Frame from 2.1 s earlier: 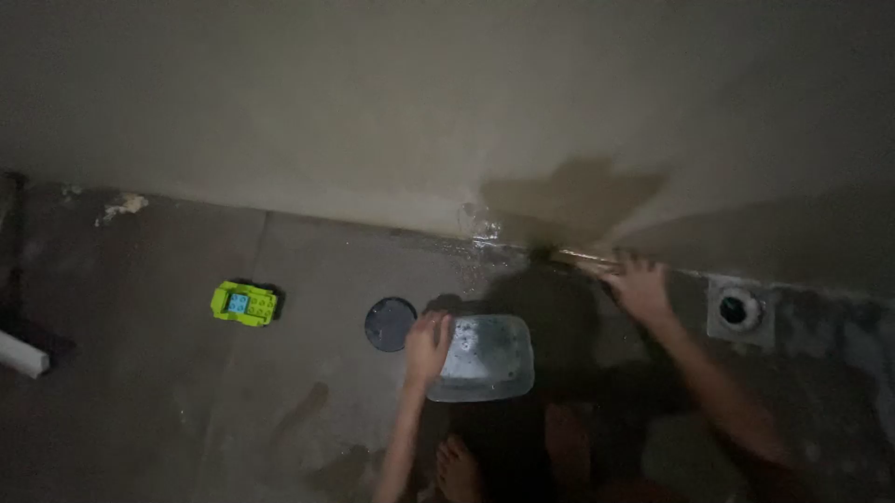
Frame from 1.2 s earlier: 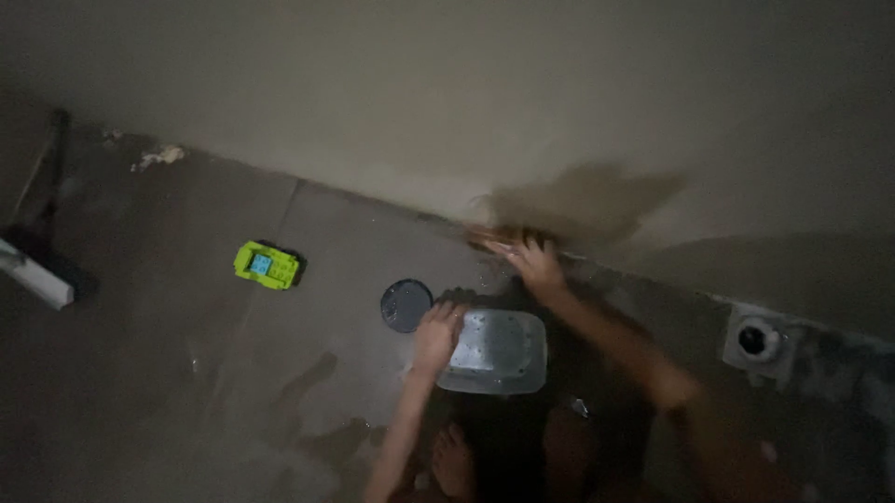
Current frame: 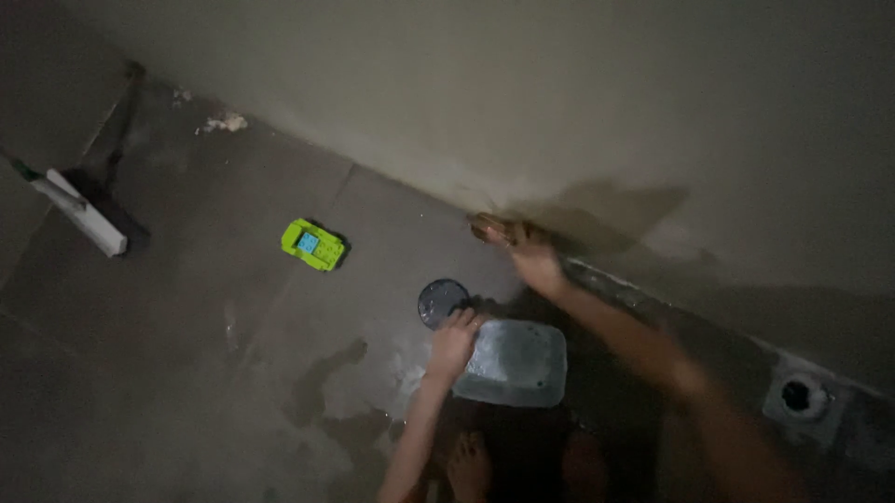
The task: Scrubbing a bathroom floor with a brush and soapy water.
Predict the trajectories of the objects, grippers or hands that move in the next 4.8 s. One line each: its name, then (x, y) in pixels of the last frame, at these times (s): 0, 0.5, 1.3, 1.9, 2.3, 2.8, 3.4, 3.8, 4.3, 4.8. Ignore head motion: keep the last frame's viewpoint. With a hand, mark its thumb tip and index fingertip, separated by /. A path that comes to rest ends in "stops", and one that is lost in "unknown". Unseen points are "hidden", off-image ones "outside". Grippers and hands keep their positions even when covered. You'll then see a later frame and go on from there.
wooden scrub brush: (498, 232) (525, 246) (478, 240) (515, 247) (519, 252) (426, 202) (445, 220) (573, 284) (546, 271) (526, 249)
clear plastic tub: (510, 362) (508, 356) (498, 367) (499, 356) (495, 354) (494, 351) (487, 352) (486, 353) (492, 351) (497, 346)
left hand: (467, 334)/(482, 316) (462, 334)/(479, 313) (462, 334)/(474, 318) (457, 331)/(472, 308) (450, 325)/(465, 306) (454, 320)/(464, 301) (446, 323)/(456, 307) (439, 325)/(451, 308) (446, 323)/(455, 309) (456, 320)/(462, 304)
right hand: (528, 249)/(494, 232) (539, 268)/(510, 250) (493, 258)/(472, 240) (529, 264)/(528, 254) (530, 264)/(511, 253) (447, 228)/(426, 209) (463, 241)/(440, 221) (583, 312)/(568, 283) (563, 298)/(559, 279) (547, 264)/(518, 244)

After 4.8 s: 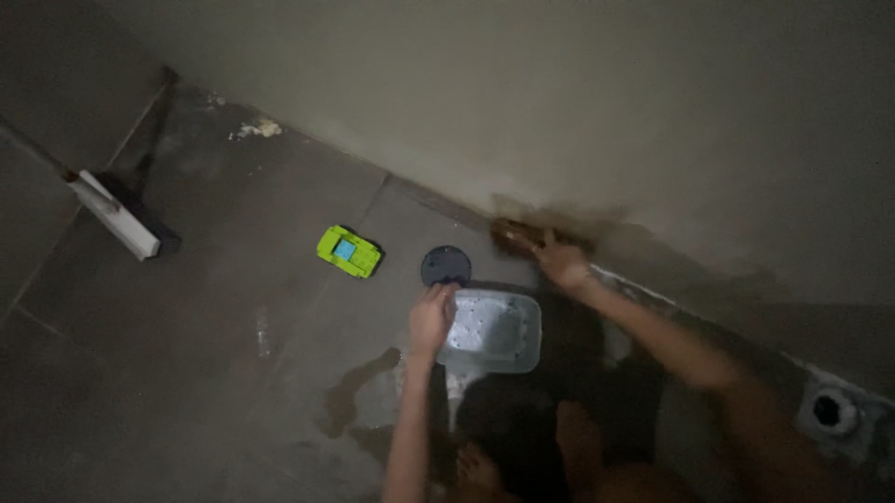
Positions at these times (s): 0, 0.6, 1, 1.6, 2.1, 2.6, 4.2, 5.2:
wooden scrub brush: (522, 238) (542, 246) (511, 235) (675, 324) (575, 270) (663, 334) (641, 311) (509, 320)
clear plastic tub: (488, 331) (487, 326) (492, 331) (495, 329) (507, 339) (512, 373) (523, 413) (517, 404)
left hand: (448, 304)/(455, 289) (443, 297)/(454, 283) (453, 300)/(459, 285) (450, 302)/(457, 286) (459, 311)/(468, 294) (476, 332)/(486, 320) (492, 369)/(495, 362) (479, 366)/(479, 358)
right hand: (542, 253)/(514, 232) (570, 258)/(540, 241) (530, 257)/(509, 234) (680, 353)/(681, 328) (576, 285)/(566, 264) (641, 336)/(649, 316) (633, 320)/(633, 299) (519, 317)/(499, 304)

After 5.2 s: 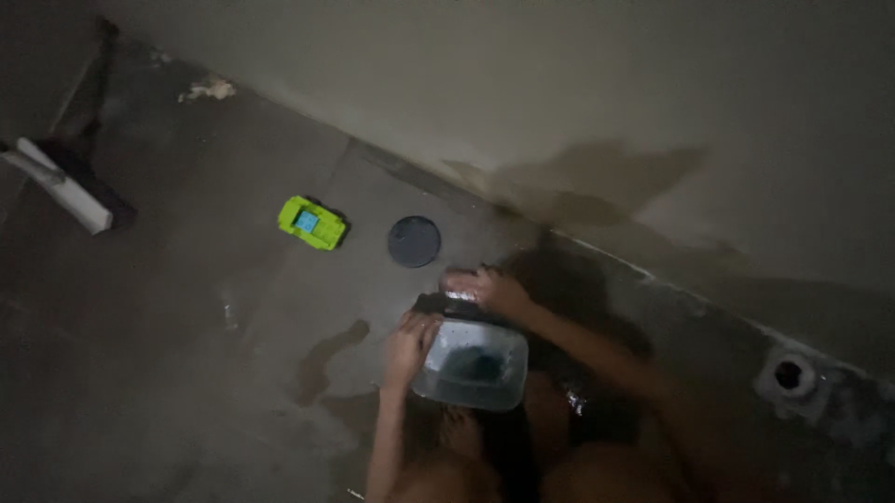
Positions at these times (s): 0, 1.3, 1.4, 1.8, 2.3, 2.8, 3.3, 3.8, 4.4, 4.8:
wooden scrub brush: (468, 284) (443, 257) (448, 240) (473, 271) (457, 296) (445, 347) (435, 233) (434, 265) (479, 204) (442, 195)
clear plastic tub: (471, 363) (462, 346) (459, 347) (461, 341) (456, 344) (455, 341) (460, 351) (465, 362) (468, 370) (469, 370)
left hand: (435, 326)/(436, 319) (410, 328)/(411, 321) (408, 330)/(409, 322) (412, 323)/(412, 318) (406, 323)/(408, 316) (403, 323)/(406, 317) (404, 327)/(405, 321) (411, 337)/(414, 330) (416, 336)/(420, 331) (416, 338)/(420, 333)
right hand: (478, 280)/(458, 267) (449, 258)/(430, 241) (456, 253)/(440, 240) (482, 278)/(465, 266) (476, 332)/(462, 287) (467, 362)/(440, 329) (453, 259)/(446, 231) (457, 274)/(444, 260) (476, 231)/(481, 218) (444, 217)/(433, 194)

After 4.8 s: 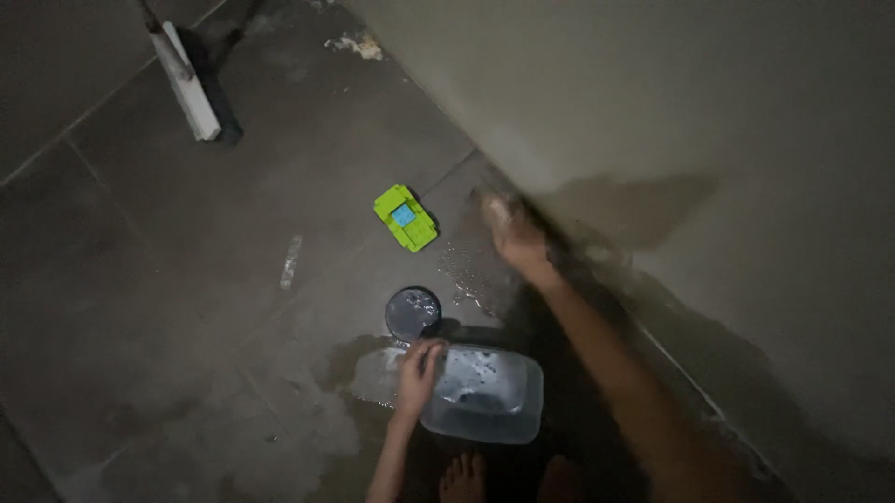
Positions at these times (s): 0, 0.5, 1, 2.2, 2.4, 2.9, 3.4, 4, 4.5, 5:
wooden scrub brush: (496, 212) (488, 183) (493, 202) (484, 181) (452, 187) (463, 218) (510, 260) (554, 373) (543, 364) (565, 355)
clear plastic tub: (482, 394) (485, 395) (480, 394) (466, 388) (462, 387) (461, 393) (461, 396) (475, 387) stops
lime green toy car: (406, 218) (344, 273) (303, 331) stops
left hand: (438, 349)/(442, 344) (438, 352)/(441, 347) (439, 360)/(440, 353) (420, 358)/(421, 352) (422, 357)/(419, 353) (421, 359)/(417, 352) (426, 363)/(426, 357) (438, 353)/(436, 346) (438, 351)/(435, 346) (446, 348)/(442, 343)
right hand: (492, 234)/(488, 210) (478, 191)/(472, 185) (484, 233)/(474, 213) (483, 196)/(477, 167) (458, 208)/(440, 181) (459, 239)/(448, 221) (514, 292)/(517, 276) (562, 397)/(549, 358) (549, 385)/(547, 352) (575, 373)/(576, 345)

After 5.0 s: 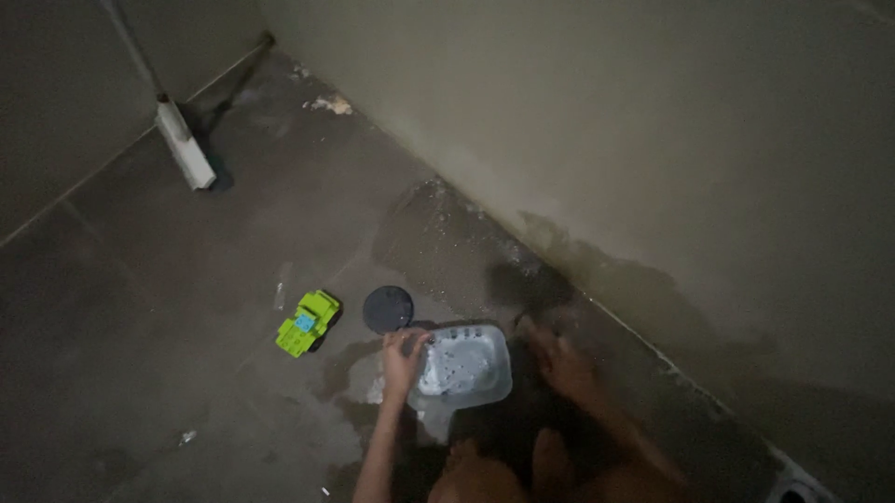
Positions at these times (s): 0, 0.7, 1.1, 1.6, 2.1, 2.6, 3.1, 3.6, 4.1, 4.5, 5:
wooden scrub brush: (538, 340) (553, 351) (540, 326) (444, 346) (448, 331) (442, 324) (408, 320) (416, 326) (380, 305) (373, 291) (379, 279)
clear plastic tub: (460, 366) (470, 358) (466, 352) (454, 347) (463, 335) (453, 330) (424, 325) (428, 339) (386, 317) (387, 304) (397, 284)
left hand: (427, 337)/(424, 334) (435, 330)/(432, 327) (430, 327)/(427, 325) (411, 328)/(413, 323) (412, 321)/(409, 312) (402, 317)/(397, 298) (380, 301)/(372, 294) (373, 329)/(377, 322) (341, 310)/(338, 294) (337, 292)/(334, 271) (346, 284)/(346, 252)
right hand: (549, 356)/(547, 329) (554, 379)/(542, 334) (548, 341)/(554, 312) (457, 361)/(444, 335) (467, 350)/(451, 313) (456, 341)/(454, 313) (418, 339)/(421, 313) (418, 341)/(427, 321) (382, 323)/(387, 293) (373, 311)/(383, 278) (394, 307)/(373, 270)

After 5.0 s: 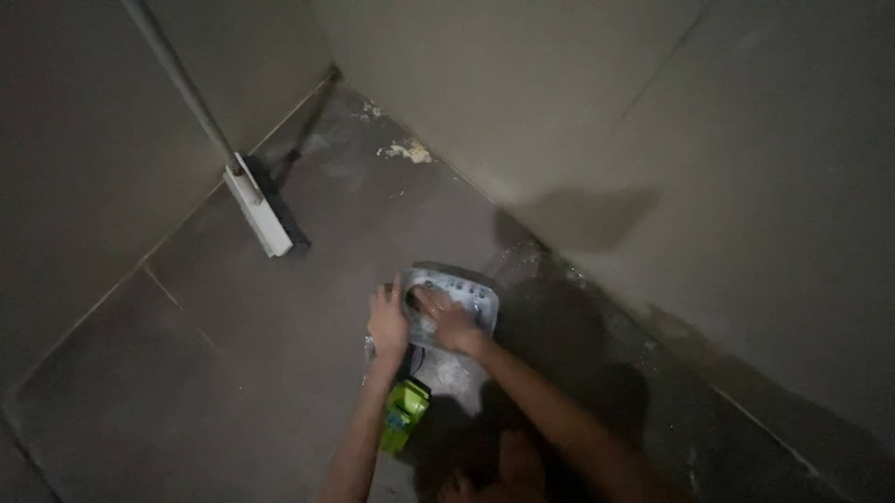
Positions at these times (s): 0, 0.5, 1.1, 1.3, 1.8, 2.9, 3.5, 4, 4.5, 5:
wooden scrub brush: (427, 303) (428, 296) (420, 287) (423, 279) (431, 275) (514, 229) (459, 257) (441, 250) (467, 249) (495, 236)
clear plastic tub: (447, 312) (447, 300) (439, 295) (434, 289) (434, 287) (434, 304) (418, 301) (404, 300) (404, 301) (399, 311)
left hand: (396, 308)/(398, 276) (400, 298)/(397, 267) (391, 286)/(392, 254) (387, 281)/(388, 252) (391, 277)/(393, 248) (386, 275)/(388, 275) (375, 283)/(378, 262) (355, 278)/(358, 260) (359, 282)/(360, 254) (370, 272)/(373, 258)
right hand: (441, 332)/(421, 293) (448, 324)/(420, 295) (434, 308)/(414, 274) (437, 302)/(416, 268) (454, 310)/(438, 274) (510, 251)/(514, 232) (478, 272)/(478, 256) (456, 247)/(448, 223) (468, 256)/(462, 232) (492, 253)/(489, 239)

